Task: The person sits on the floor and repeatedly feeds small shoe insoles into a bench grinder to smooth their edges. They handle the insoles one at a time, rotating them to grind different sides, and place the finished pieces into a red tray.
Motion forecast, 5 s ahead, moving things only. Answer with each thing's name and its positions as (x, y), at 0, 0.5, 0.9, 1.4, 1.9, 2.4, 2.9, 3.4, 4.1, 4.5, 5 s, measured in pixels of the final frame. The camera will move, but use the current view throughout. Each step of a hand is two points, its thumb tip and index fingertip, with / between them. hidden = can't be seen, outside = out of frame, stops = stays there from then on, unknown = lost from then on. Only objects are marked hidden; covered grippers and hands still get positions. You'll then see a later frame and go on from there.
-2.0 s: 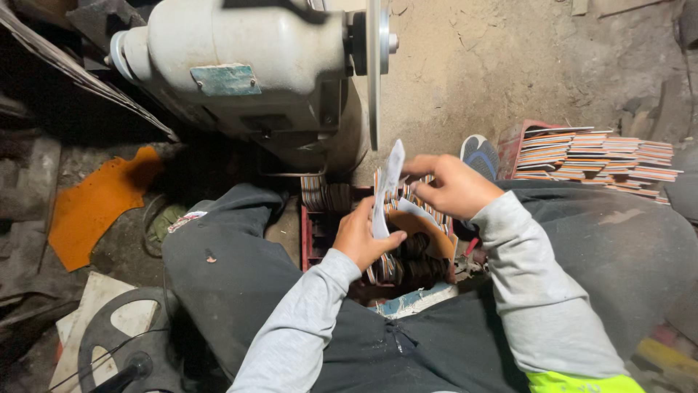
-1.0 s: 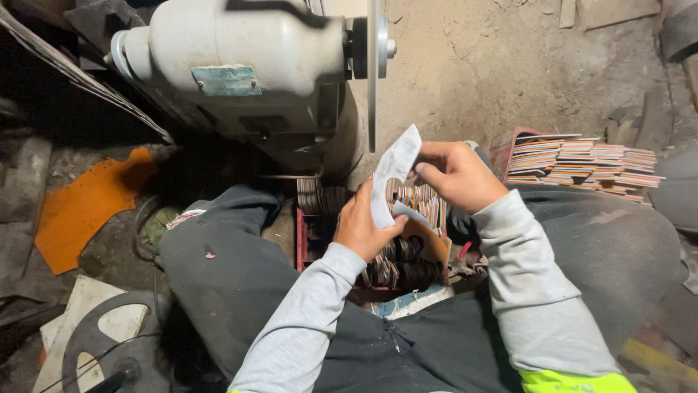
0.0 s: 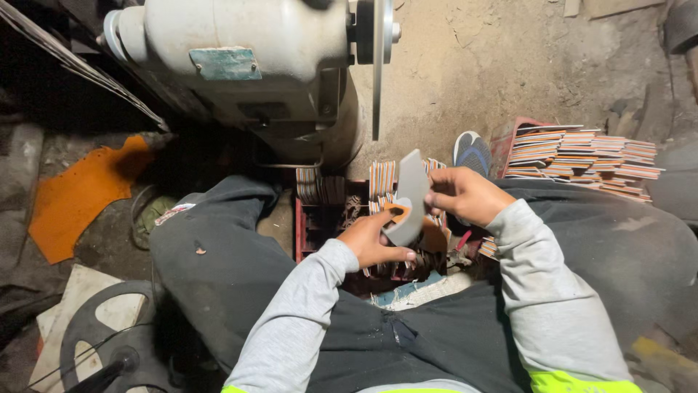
white curved insole piece: (410, 201) (398, 226) hidden hidden hidden hidden hidden hidden hidden hidden hidden
thin bunch of orange and grey insoles: (397, 212) (399, 217) (404, 217) (353, 236) (354, 234) (355, 234) (353, 264) (366, 270) stops
left hand: (409, 260)/(395, 221) (390, 239)/(373, 222) (371, 203)/(358, 192) (329, 211)/(337, 205) (332, 215)/(335, 206) (342, 217)/(338, 216) (350, 243)/(340, 226) (371, 279)/(360, 257) (348, 187)/(322, 190) (352, 193)/(318, 191) (343, 183)/(326, 187)
right hand: (428, 200)/(417, 197) (422, 235)/(435, 210) (418, 235)/(415, 219) (370, 261)/(359, 239) (366, 265)/(363, 235) (368, 265)/(365, 244) (380, 221)/(387, 203) (389, 217)/(395, 206) (389, 217)/(398, 206) (389, 212)/(399, 205) (390, 207)/(399, 201)

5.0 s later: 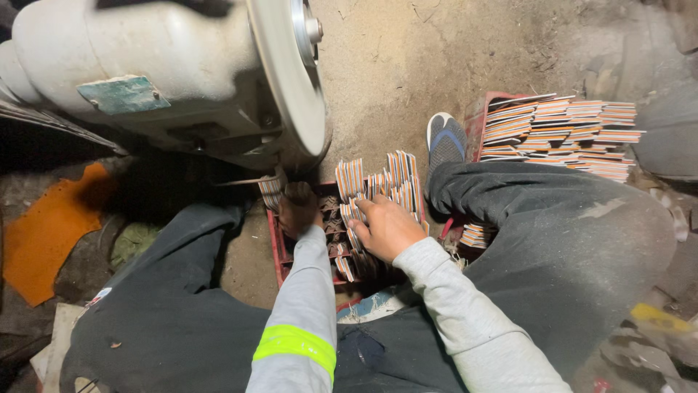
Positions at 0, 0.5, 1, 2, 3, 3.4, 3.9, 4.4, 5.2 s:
thick stack of striped insoles: (298, 193) (284, 198) (310, 270) (324, 286) (354, 276) stops
white and grey curved insole piece: hidden hidden hidden hidden (364, 235) (358, 243) (356, 243) (358, 229) (303, 152)
left hand: (311, 189)/(294, 195) (300, 193)/(281, 188) (293, 255)/(301, 241) (297, 261)/(311, 244) (328, 261)/(320, 239) (332, 261)/(322, 242) (344, 263)/(333, 246) (353, 289)/(347, 247) (314, 200)/(323, 183)
right hand: (351, 222)/(362, 211) (346, 239)/(352, 207) (322, 317)/(336, 289) (325, 344)/(329, 317) (370, 273)/(383, 246) (367, 280)/(380, 253) (367, 278)/(377, 258) (358, 261)/(356, 251) (330, 165)/(303, 128)

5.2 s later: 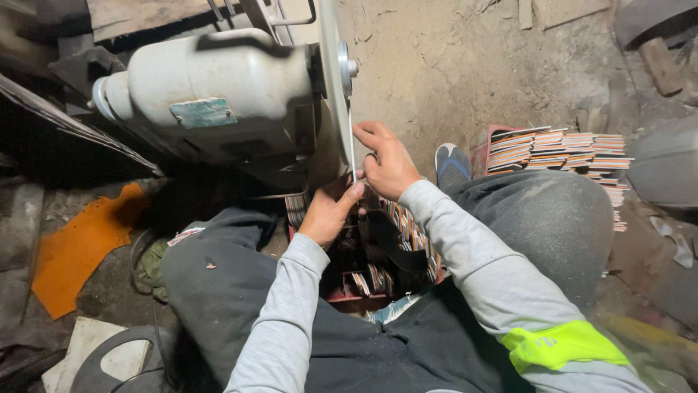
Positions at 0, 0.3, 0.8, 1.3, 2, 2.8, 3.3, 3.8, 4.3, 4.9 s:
white and grey curved insole piece: (352, 147) (352, 161) (361, 163) (350, 159) (350, 141) (353, 151) (362, 192) (351, 143) (370, 195) (372, 179)
left hand: (361, 185)/(365, 176) (365, 211)/(367, 196) (368, 211)/(368, 190) (363, 214)/(363, 195) (358, 181)/(365, 182) (365, 199)/(366, 182) (371, 241)/(367, 215) (359, 184)/(362, 174) (393, 245)/(383, 231) (381, 222)/(367, 190)
right hand: (374, 158)/(353, 128) (377, 175)/(358, 146) (381, 171)/(365, 145) (373, 171)/(355, 147) (368, 156)/(349, 125) (371, 164)/(352, 134) (386, 206)/(358, 191) (364, 161)/(350, 127) (382, 229)/(374, 204) (391, 148)/(385, 154)

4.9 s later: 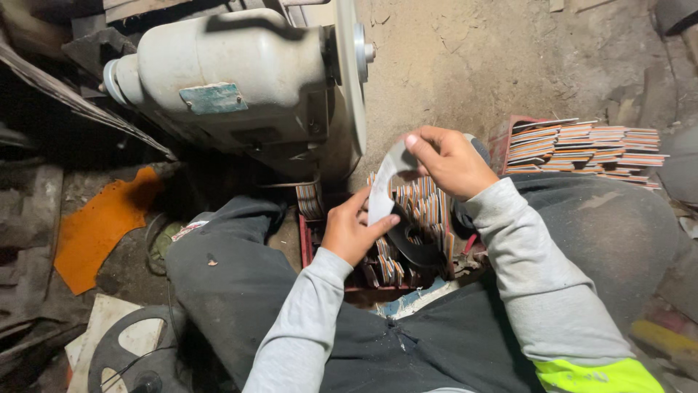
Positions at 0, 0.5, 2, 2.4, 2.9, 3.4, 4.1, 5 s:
white and grey curved insole piece: (387, 175) (363, 146) (343, 170) (352, 191) (347, 170) (352, 196) (347, 174) (343, 172)
left hand: (396, 220)/(382, 186) (373, 181)/(379, 171) (373, 191)/(382, 181) (371, 222)/(349, 202) (375, 197)/(383, 184) (377, 226)/(357, 199) (373, 203)/(381, 192) (371, 195)/(377, 182)
right hand: (409, 143)/(403, 148) (395, 151)/(368, 125) (387, 152)/(368, 128) (419, 193)/(391, 184) (389, 157)/(372, 139) (404, 199)/(383, 176) (388, 167)/(369, 139) (392, 158)/(369, 133)

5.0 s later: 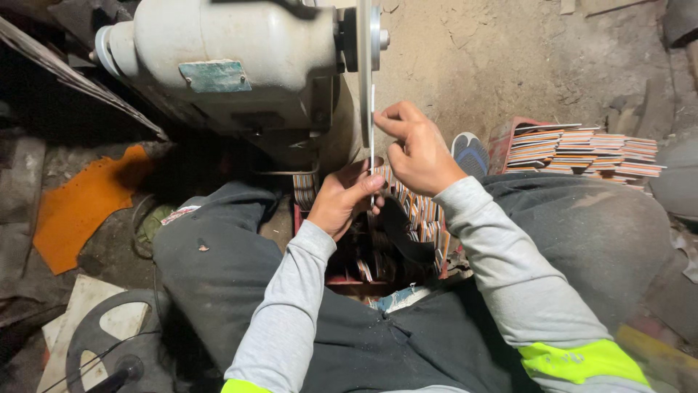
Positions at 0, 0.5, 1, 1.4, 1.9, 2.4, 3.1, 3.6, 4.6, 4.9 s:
white and grey curved insole piece: (372, 142) (394, 190) (438, 207) stops
orange and grey curved insole piece: hidden (392, 220) (391, 211) (390, 209) (412, 225) (398, 178) (374, 141) (374, 134) (379, 121) (382, 167)
left hand: (376, 182)/(382, 170) (385, 210)/(376, 167) (394, 245)/(413, 226) (399, 242)/(404, 237) (400, 232)/(409, 219) (385, 215)/(377, 180) (387, 194)/(388, 185) (386, 186)/(389, 173) (389, 169)/(387, 173) (392, 216)/(386, 199)
right hand: (400, 145)/(377, 118) (420, 184)/(412, 173) (446, 212)/(447, 208) (442, 190)/(450, 184) (425, 198)/(444, 176) (413, 153)/(417, 152) (399, 139)/(378, 118) (393, 139)/(377, 110) (398, 132)/(376, 98) (406, 172)/(384, 152)

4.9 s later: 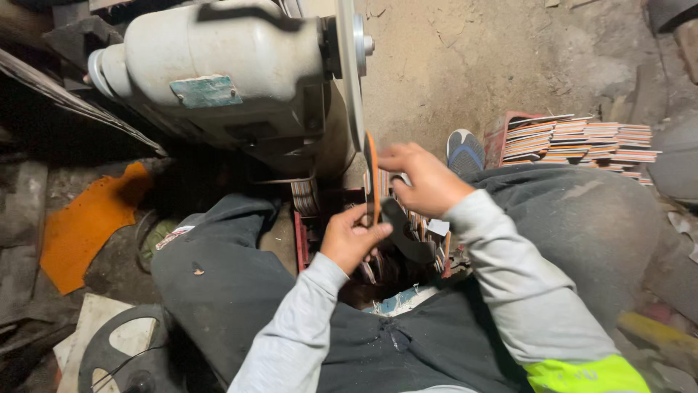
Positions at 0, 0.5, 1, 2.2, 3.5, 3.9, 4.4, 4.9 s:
orange and grey curved insole piece: (374, 178) (370, 128) (373, 183) (370, 144) (360, 143) (372, 183) (361, 140) (366, 178)
left hand: (387, 225)/(381, 208) (381, 171)/(385, 171) (390, 229)/(375, 213) (394, 190)/(385, 169) (378, 194)/(375, 178) (387, 231)/(360, 195) (381, 195)/(373, 174) (381, 220)/(346, 187)
right hand: (398, 181)/(376, 161) (392, 143)/(369, 108) (391, 221)/(375, 172) (390, 151)/(372, 124) (381, 148)/(359, 128) (390, 191)/(379, 181) (383, 148)/(357, 121) (395, 184)/(382, 174)

